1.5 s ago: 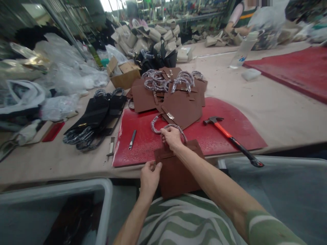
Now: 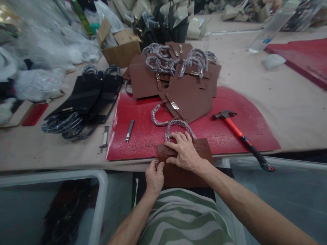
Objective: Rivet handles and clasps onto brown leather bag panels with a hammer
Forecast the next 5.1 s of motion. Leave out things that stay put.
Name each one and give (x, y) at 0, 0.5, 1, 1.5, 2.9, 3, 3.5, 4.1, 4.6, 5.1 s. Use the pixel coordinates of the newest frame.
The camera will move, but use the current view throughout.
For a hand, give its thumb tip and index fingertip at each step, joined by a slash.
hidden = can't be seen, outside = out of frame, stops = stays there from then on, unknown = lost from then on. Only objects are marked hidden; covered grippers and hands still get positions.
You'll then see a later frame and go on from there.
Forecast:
two-pronged metal punch: (105, 139) (105, 139) (105, 139) (105, 139) (138, 142) (148, 146) (151, 155) (152, 156) (153, 157) (151, 162)
thin metal rod punch: (156, 165) (134, 143) (143, 129) (130, 124) (127, 129) stops
left hand: (162, 162)/(161, 164) (139, 142)/(139, 141) (139, 134)/(139, 133) (129, 129)/(128, 128) (149, 145)/(143, 142) (158, 150)/(153, 145) (160, 155)/(157, 153) (161, 156)/(159, 153) stops
right hand: (167, 161)/(164, 144) (169, 157)/(165, 142) (169, 156)/(165, 142) (170, 155)/(166, 142) (167, 160)/(164, 143) stops

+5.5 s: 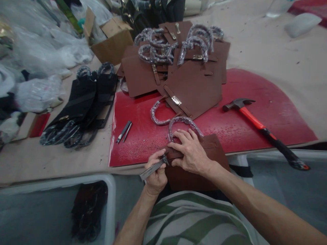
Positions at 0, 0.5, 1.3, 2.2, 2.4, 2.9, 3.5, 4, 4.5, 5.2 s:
claw hammer with orange and black handle: (260, 128) (260, 128) (263, 135) hidden (235, 169) (234, 144) (246, 134) stops
two-pronged metal punch: (154, 168) (160, 160) (167, 154) (170, 152) (173, 158) (162, 150) (155, 147) (145, 169) (186, 180) (152, 173)
left hand: (164, 164)/(160, 161) (167, 159)/(168, 156) (169, 158)/(173, 153) (171, 158)/(174, 155) (172, 160)/(176, 155) (168, 155)/(170, 151) (164, 152)/(166, 147) (152, 170)/(154, 165) (192, 191)/(196, 192) (158, 176)/(161, 176)
right hand: (172, 163)/(169, 145) (173, 162)/(168, 145) (262, 135)/(263, 135) unknown

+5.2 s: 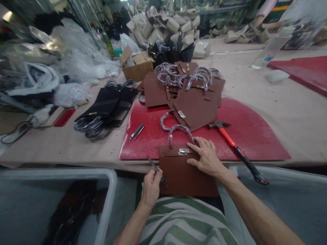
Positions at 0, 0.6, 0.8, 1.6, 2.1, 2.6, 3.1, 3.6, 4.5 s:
two-pronged metal punch: (156, 169) (150, 168) (150, 170) (148, 172) (150, 170) (145, 174) (186, 151) (188, 151) (190, 156)
left hand: (161, 171)/(162, 174) (155, 169)/(155, 168) (155, 171)/(154, 169) (153, 171)/(152, 171) (156, 170)/(152, 170) (157, 174)/(153, 171) (192, 152)/(193, 149) (194, 153)/(194, 150) (197, 155)/(198, 152)
right hand: (189, 159)/(188, 144) (191, 162)/(194, 147) (193, 164)/(197, 147) (193, 167)/(195, 147) (194, 164)/(197, 145) (193, 165)/(196, 147) (193, 164)/(197, 147) (193, 163)/(196, 147) (195, 161)/(198, 146)

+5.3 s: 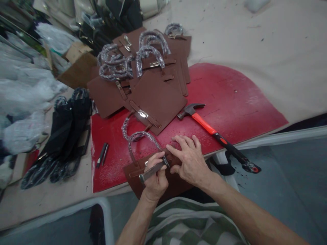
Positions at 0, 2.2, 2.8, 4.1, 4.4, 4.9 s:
brown leather bag panel with wrapped handle: (163, 176) (163, 176) (163, 176) (163, 176) (163, 176) (161, 186)
claw hammer with orange and black handle: (215, 134) (239, 207) (229, 152) (205, 141) stops
two-pronged metal punch: (154, 170) (165, 156) (168, 156) (84, 166) (82, 172) (82, 172)
left hand: (162, 165)/(164, 161) (167, 160)/(170, 158) (167, 159)/(170, 158) (84, 171)/(86, 174) (111, 170)/(113, 167) (143, 169)/(143, 163)
right hand: (172, 167)/(167, 147) (243, 204)/(254, 208) (217, 146)/(222, 157) (173, 157)/(168, 144) (171, 160)/(164, 143) (161, 161)/(156, 156)

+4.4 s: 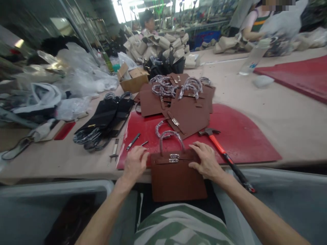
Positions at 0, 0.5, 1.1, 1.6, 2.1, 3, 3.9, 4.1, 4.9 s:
flat dark metal chisel: (133, 142) (133, 142) (133, 142) (133, 142) (133, 142) (133, 142) (137, 137) (156, 146) (164, 160)
left hand: (147, 152)/(148, 150) (168, 161)/(169, 157) (157, 152)/(158, 153) (164, 157)/(165, 152) (171, 169)/(167, 153) (135, 150)/(137, 149) (142, 140)/(140, 142) (159, 147)/(154, 143) (168, 161)/(168, 157)
right hand: (191, 162)/(190, 146) (183, 159)/(181, 154) (188, 151)/(185, 141) (180, 164)/(179, 149) (176, 170)/(176, 152) (177, 162)/(176, 151) (176, 168)/(176, 152) stops

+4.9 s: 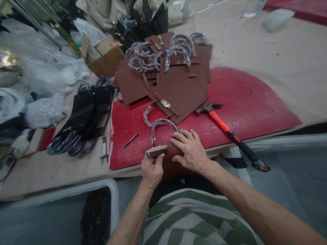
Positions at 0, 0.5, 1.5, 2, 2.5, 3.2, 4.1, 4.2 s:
claw hammer with orange and black handle: (228, 131) (228, 131) (228, 131) (247, 127) (224, 164) (226, 131) stops
flat dark metal chisel: (157, 153) (158, 154) (165, 150) (165, 148) (165, 150) (163, 151) (159, 156) (161, 156)
left hand: (162, 154)/(161, 149) (163, 154)/(164, 149) (166, 152)/(168, 148) (166, 152)/(168, 147) (166, 152)/(169, 149) (167, 153)/(168, 147) (164, 156)/(164, 150) (165, 155)/(167, 151)
right hand: (173, 158)/(170, 140) (173, 158)/(170, 140) (222, 131)/(225, 128) (227, 139)/(225, 144) (218, 166)/(215, 171) (181, 152)/(178, 139) (173, 157)/(171, 141) (174, 157)/(171, 141)

